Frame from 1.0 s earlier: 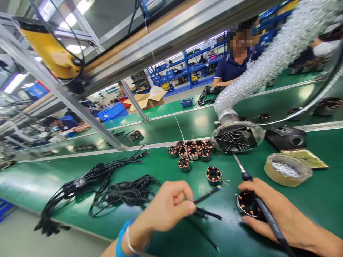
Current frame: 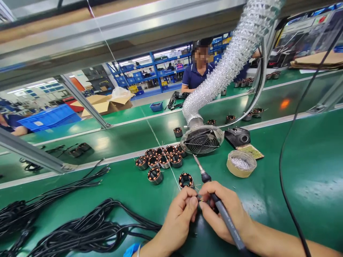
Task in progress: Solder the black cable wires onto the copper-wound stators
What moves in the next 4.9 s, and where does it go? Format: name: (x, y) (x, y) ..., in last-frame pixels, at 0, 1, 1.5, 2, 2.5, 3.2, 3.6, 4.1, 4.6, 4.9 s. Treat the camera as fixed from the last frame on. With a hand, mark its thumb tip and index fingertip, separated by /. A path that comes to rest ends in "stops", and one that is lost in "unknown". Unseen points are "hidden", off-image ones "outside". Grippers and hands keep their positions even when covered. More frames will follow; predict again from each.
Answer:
soldering iron: (222, 211) (223, 204) (224, 212) (231, 203) (269, 203) (264, 193) (263, 198) (262, 215) (263, 216) (262, 218)
copper-wound stator: (211, 203) hidden hidden (215, 205) (219, 202) stops
black cable: (196, 200) (197, 204) (201, 208) (198, 200) (199, 194) (201, 193) stops
thin silver solder wire: (160, 146) (153, 145) (159, 140) (160, 134) (161, 132) (163, 128) (164, 131) stops
left hand: (197, 195)/(197, 205) (202, 204)/(201, 212) (205, 199)/(200, 212) (202, 192)/(197, 201) (200, 189)/(198, 196) (201, 186)/(200, 195) (203, 187)/(201, 196) stops
right hand: (204, 202)/(201, 201) (207, 196)/(202, 198) (210, 201)/(201, 204) (214, 191)/(207, 190) (242, 194)/(233, 186) (239, 187)/(233, 183) (238, 192)/(232, 187) (238, 206)/(228, 197) (240, 209)/(230, 198) (239, 209)/(227, 199)

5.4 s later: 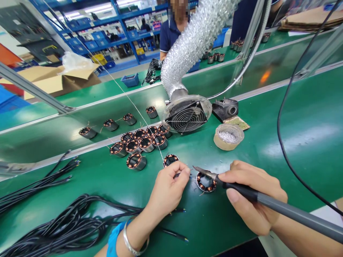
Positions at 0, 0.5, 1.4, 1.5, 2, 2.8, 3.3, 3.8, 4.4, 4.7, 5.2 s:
soldering iron: (258, 197) (258, 197) (217, 190) (219, 190) (221, 196) (269, 193) (267, 190) (260, 209) (260, 228) (271, 225) (250, 204)
black cable: (188, 176) (188, 176) (186, 180) (187, 180) (190, 186) stops
thin silver solder wire: (137, 109) (138, 109) (137, 106) (132, 107) (129, 110) (129, 111) (129, 112) (130, 112) stops
left hand: (189, 168)/(187, 179) (189, 168)/(186, 179) (191, 174)/(191, 185) (191, 175)/(190, 185) (192, 175)/(187, 188) (193, 173)/(188, 187) (193, 173)/(188, 187) (192, 175)/(186, 189) stops
right hand: (231, 189)/(220, 181) (231, 187)/(221, 179) (200, 175)/(185, 175) (202, 174)/(187, 174) (201, 179)/(188, 181) (237, 187)/(223, 179) (238, 188)/(226, 182) (232, 201)/(217, 195) (233, 209)/(216, 205) (239, 208)/(223, 201) (225, 186)/(215, 176)

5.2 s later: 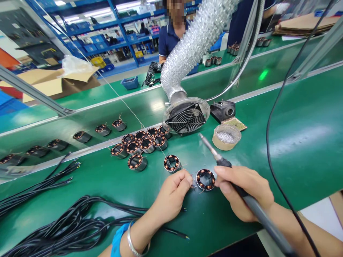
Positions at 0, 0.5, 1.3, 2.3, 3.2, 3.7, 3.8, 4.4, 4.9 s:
soldering iron: (247, 198) (247, 203) (263, 218) (221, 199) (230, 197) (223, 195) (224, 192) (276, 209) (268, 202)
thin silver solder wire: (134, 112) (130, 111) (129, 112) (129, 111) (122, 110) (121, 112) (121, 112) (125, 115) (124, 116)
right hand: (224, 183)/(214, 173) (222, 189)/(208, 178) (235, 204)/(219, 199) (203, 181)/(192, 186) (206, 191)/(201, 186) (205, 185)/(196, 178) (206, 181)/(197, 176) (241, 199)/(228, 186) (239, 198)/(230, 193)

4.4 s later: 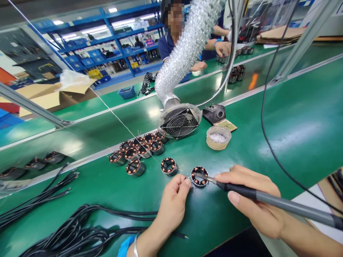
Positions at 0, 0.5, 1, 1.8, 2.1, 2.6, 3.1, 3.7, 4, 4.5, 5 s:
soldering iron: (257, 196) (252, 191) (250, 212) (246, 165) (221, 179) (211, 183) (211, 181) (208, 176) stops
black cable: (187, 180) (188, 181) (188, 180) (187, 180) (187, 180) (181, 185) (180, 183) (178, 185) (178, 183) (178, 182) (177, 181)
thin silver solder wire: (122, 123) (122, 124) (123, 125) (124, 126) (123, 125) (131, 120) (128, 122) (128, 123) (130, 121) (129, 126) (131, 126)
left hand: (191, 177)/(188, 190) (192, 178)/(189, 190) (192, 178)/(189, 192) (192, 179)/(189, 192) (192, 177)/(190, 190) (194, 180)/(192, 187) (188, 178)/(189, 184) (188, 177)/(189, 185) (186, 177)/(186, 185) (184, 177)/(184, 184) (188, 175)/(184, 186)
right hand: (230, 191)/(217, 180) (229, 191)/(220, 186) (230, 201)/(217, 199) (231, 155)/(227, 147) (206, 172)/(201, 170) (199, 178)/(190, 178) (198, 178)/(190, 177) (195, 178)/(187, 169) (197, 176)/(186, 168) (196, 176)/(187, 168) (197, 173)/(188, 167)

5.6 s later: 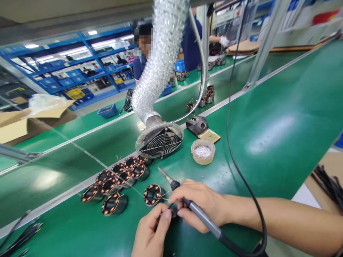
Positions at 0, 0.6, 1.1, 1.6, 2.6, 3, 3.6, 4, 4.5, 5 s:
soldering iron: (195, 208) (194, 214) (196, 213) (200, 201) (192, 207) (195, 205) (198, 201) (201, 204) stops
copper-wound stator: hidden hidden (187, 207) (216, 245) stops
copper-wound stator: (153, 195) (153, 195) (153, 195) (167, 207) (172, 212) (175, 208) (183, 202) (182, 208) (182, 211) (182, 211)
black cable: (167, 210) (170, 215) (178, 220) outside stops
black cable: hidden hidden hidden outside outside outside outside outside (150, 241) (145, 240)
thin silver solder wire: (96, 159) (90, 163) (84, 166) (101, 150) (96, 161) (102, 154) (110, 158) (107, 156) (116, 177) (93, 163)
right hand: (185, 210)/(171, 204) (182, 210)/(170, 210) (185, 209)/(173, 205) (191, 206)/(177, 198) (182, 221)/(167, 207) (183, 218)/(169, 203) (184, 216)/(177, 196) (188, 213)/(177, 197) (185, 211)/(177, 197) (186, 210)/(178, 196)

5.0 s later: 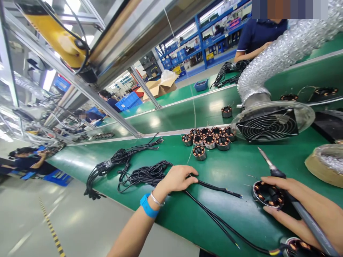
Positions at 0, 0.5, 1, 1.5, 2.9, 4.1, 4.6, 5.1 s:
soldering iron: (299, 209) (302, 211) (302, 213) (327, 204) (275, 195) (279, 193) (282, 186) (337, 199)
copper-wound stator: (268, 195) (269, 195) (268, 194) (270, 191) hidden (261, 188) (259, 183) (258, 178)
black cable: (210, 186) (178, 149) (216, 183) (239, 183) (238, 178) (243, 174) (237, 173) (234, 175)
thin silver solder wire: (195, 118) (199, 107) (195, 110) (234, 106) (201, 115) (200, 109) (197, 109) (197, 112)
left hand: (199, 182)/(199, 177) (172, 153)/(170, 155) (208, 189)/(207, 182) (227, 185)/(225, 188) (242, 179)/(239, 185) (240, 172)/(236, 177) (237, 170)/(233, 175) (233, 171)/(232, 176)
right hand: (271, 198)/(264, 181) (268, 202)/(263, 181) (270, 202)/(263, 180) (275, 193)/(274, 169) (250, 174)/(241, 171) (257, 175)/(245, 166) (256, 171)/(246, 164) (290, 185)/(278, 176)

